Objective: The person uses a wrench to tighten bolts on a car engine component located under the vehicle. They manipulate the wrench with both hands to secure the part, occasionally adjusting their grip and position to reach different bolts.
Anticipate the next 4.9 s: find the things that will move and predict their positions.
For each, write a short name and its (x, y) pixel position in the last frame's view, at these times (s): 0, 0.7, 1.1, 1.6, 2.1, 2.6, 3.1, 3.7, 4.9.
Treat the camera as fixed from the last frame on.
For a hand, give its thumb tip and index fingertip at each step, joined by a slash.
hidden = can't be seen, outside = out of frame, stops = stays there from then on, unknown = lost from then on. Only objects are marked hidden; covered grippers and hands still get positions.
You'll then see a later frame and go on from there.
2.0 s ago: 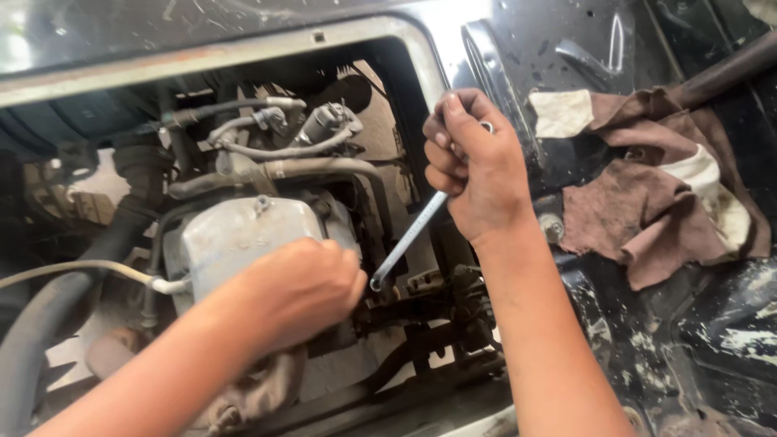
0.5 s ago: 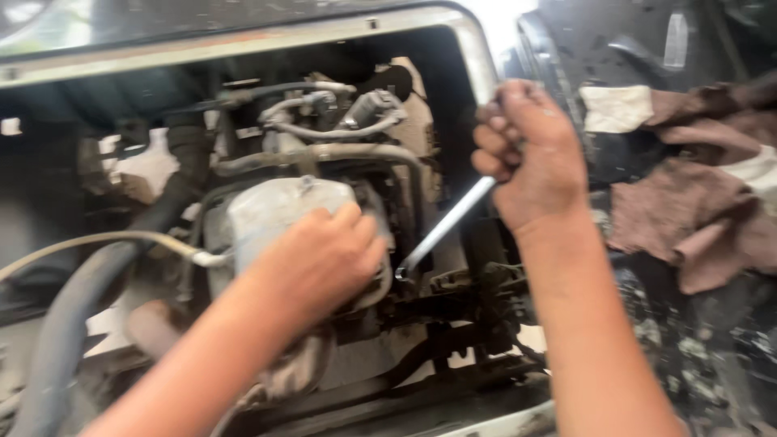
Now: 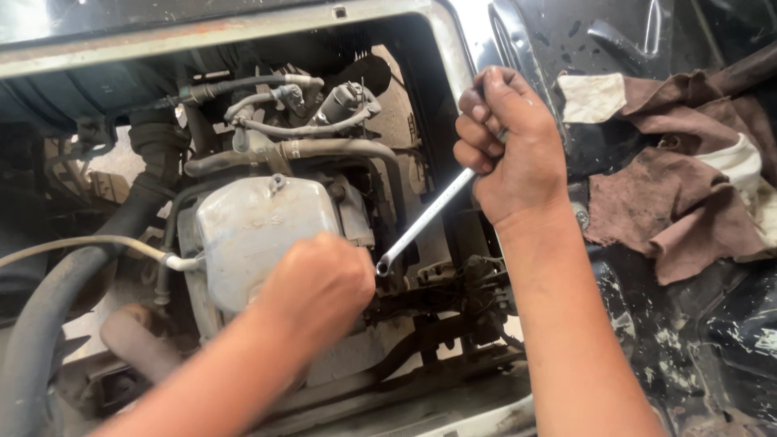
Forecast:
silver ring wrench: (447, 198) (460, 194) (454, 196) (452, 197) (463, 195) stops
left hand: (344, 272)/(338, 276) (326, 300)/(340, 285) (331, 276)/(329, 278) (333, 290)/(346, 273) (341, 270)/(347, 271) (373, 257)/(339, 273) (333, 279)/(339, 277) (339, 305)/(353, 289) (364, 271)/(339, 279)
right hand: (493, 72)/(486, 87) (510, 78)/(499, 90) (510, 75)/(499, 87) (505, 79)/(494, 93) (521, 67)/(513, 86) (510, 73)/(508, 94) (511, 73)/(507, 89) (525, 68)/(514, 85) (524, 73)/(519, 91)

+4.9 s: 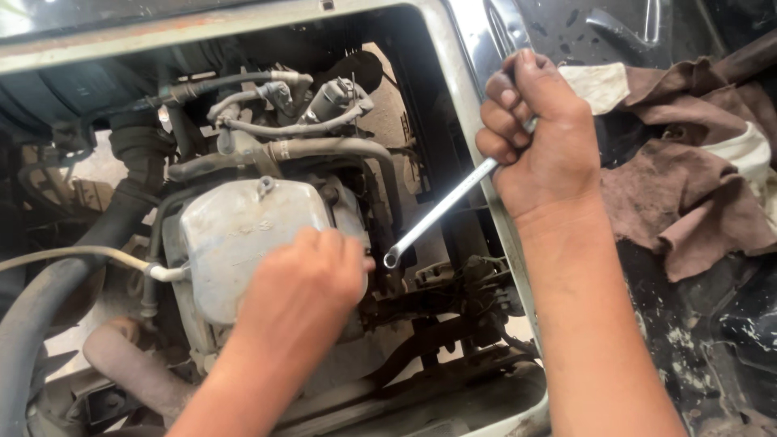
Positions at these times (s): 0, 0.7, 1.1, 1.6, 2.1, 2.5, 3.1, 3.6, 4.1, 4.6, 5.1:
left hand: (361, 266)/(336, 275) (341, 272)/(341, 273) (375, 259)/(341, 270) (372, 273)/(356, 275) (371, 269)/(340, 272) (362, 296)/(356, 286) (366, 264)/(344, 274) (359, 276)/(353, 268) (341, 298)/(358, 276) (368, 259)/(331, 275) (305, 205)/(301, 204)
right hand: (525, 56)/(520, 74) (521, 60)/(517, 77) (519, 69)/(513, 82) (527, 66)/(522, 81) (524, 66)/(517, 80) (523, 67)/(516, 81) (522, 70)/(512, 84) (521, 68)/(511, 82) (520, 67)/(512, 81) stops

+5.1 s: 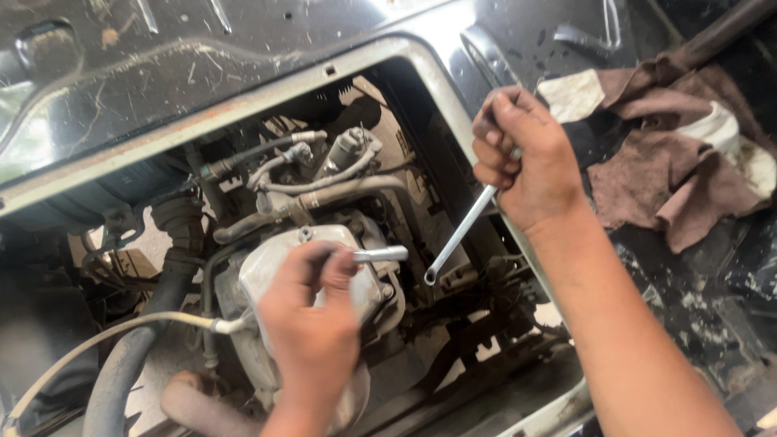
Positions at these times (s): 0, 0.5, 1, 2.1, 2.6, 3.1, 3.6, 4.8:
silver ring wrench: (476, 211) (463, 225) (39, 272) (122, 253) (134, 245) (139, 244) (159, 236) (178, 233)
left hand: (344, 250)/(339, 249) (449, 299)/(423, 306) (98, 285)/(120, 301) (160, 270)/(174, 308) (171, 270)/(184, 307) (175, 266)/(186, 290) (192, 265)/(201, 294) (210, 270)/(216, 307)
right hand: (499, 100)/(495, 114) (491, 104)/(458, 137) (405, 266)/(392, 246) (416, 284)/(415, 264) (409, 287)/(401, 260) (410, 287)/(405, 260) (412, 292)/(408, 268) (417, 289)/(406, 270)

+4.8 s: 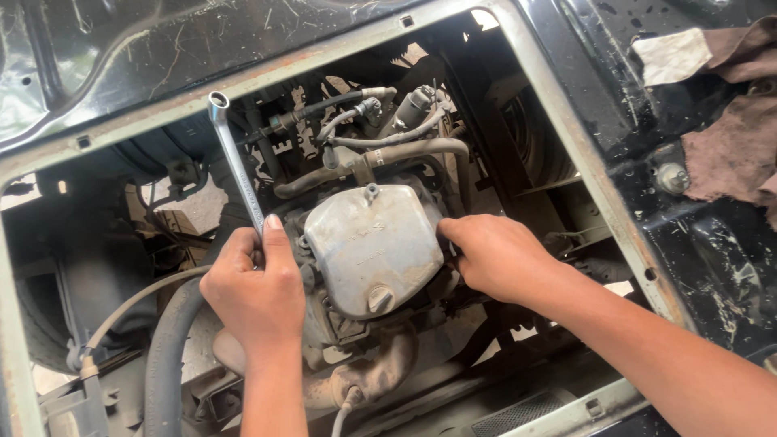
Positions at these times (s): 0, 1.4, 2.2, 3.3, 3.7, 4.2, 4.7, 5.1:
silver ring wrench: (243, 182) (253, 181) (272, 182) (287, 174) (277, 177) (268, 179) (263, 180) (272, 181)
small dark bolt: hidden hidden hidden hidden (450, 236) (499, 168) (695, 107) (693, 94)
left hand: (272, 221)/(275, 258) (278, 215)/(275, 256) (292, 216)/(287, 252) (305, 208)/(300, 245) (294, 208)/(292, 238) (287, 204)/(283, 234) (284, 208)/(280, 232) (291, 208)/(290, 235)
right hand: (467, 259)/(455, 240) (464, 245)/(470, 221) (464, 258)/(454, 238) (464, 254)/(454, 230) (461, 255)/(463, 239) (516, 176)/(513, 158) (692, 133)/(714, 112) (739, 124)/(735, 116)

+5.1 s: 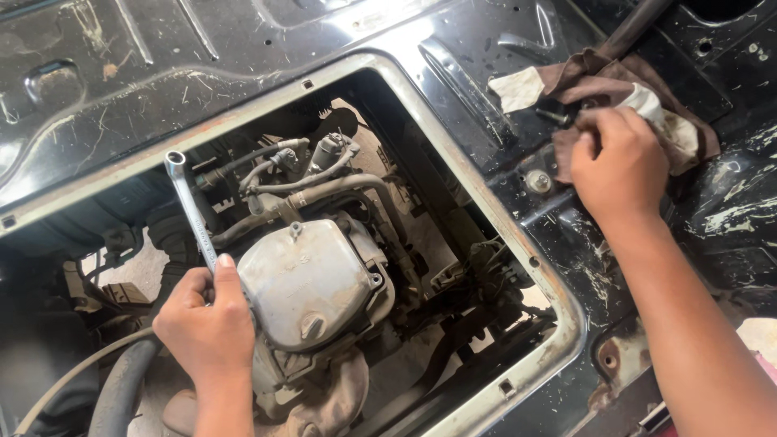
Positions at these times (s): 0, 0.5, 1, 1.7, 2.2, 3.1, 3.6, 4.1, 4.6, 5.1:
silver ring wrench: (203, 237) (213, 234) (237, 223) (251, 211) (500, 74) (505, 112) stops
silver tube socket: hidden hidden hidden hidden hidden (298, 206) (313, 213) (327, 220) stops
left hand: (224, 260)/(228, 286) (236, 255)/(241, 276) (257, 236)/(265, 255) (267, 225)/(274, 250) (260, 280)/(243, 239) (308, 214)/(310, 205) (322, 217)/(313, 206) (330, 225)/(322, 219) (328, 225)/(321, 222) (331, 224)/(324, 217)
right hand: (593, 136)/(588, 130) (553, 132)/(554, 116) (212, 329)/(201, 310) (331, 209)/(325, 183) (495, 80)/(473, 113) (507, 92)/(495, 111) stops

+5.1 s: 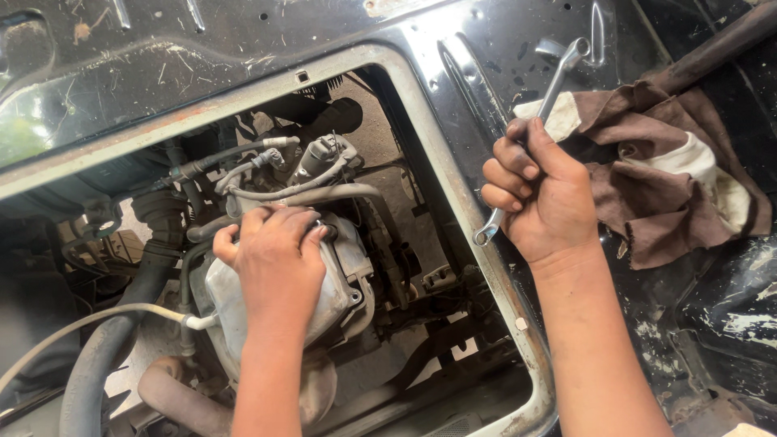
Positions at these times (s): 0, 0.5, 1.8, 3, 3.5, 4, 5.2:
silver ring wrench: (531, 141) (496, 138) (434, 175) (247, 247) (240, 207) (243, 196) (238, 226)
left hand: (320, 228)/(314, 218) (324, 229)/(319, 220) (405, 193)/(412, 192) (271, 234)/(241, 239) (268, 214)/(241, 190) (271, 208)/(238, 190) (220, 229)/(193, 242)
right hand: (541, 119)/(519, 137) (500, 141)/(449, 157) (440, 178)/(417, 175) (349, 230)/(337, 215) (341, 235)/(328, 216) (328, 218)/(327, 221) (325, 204)/(329, 209)

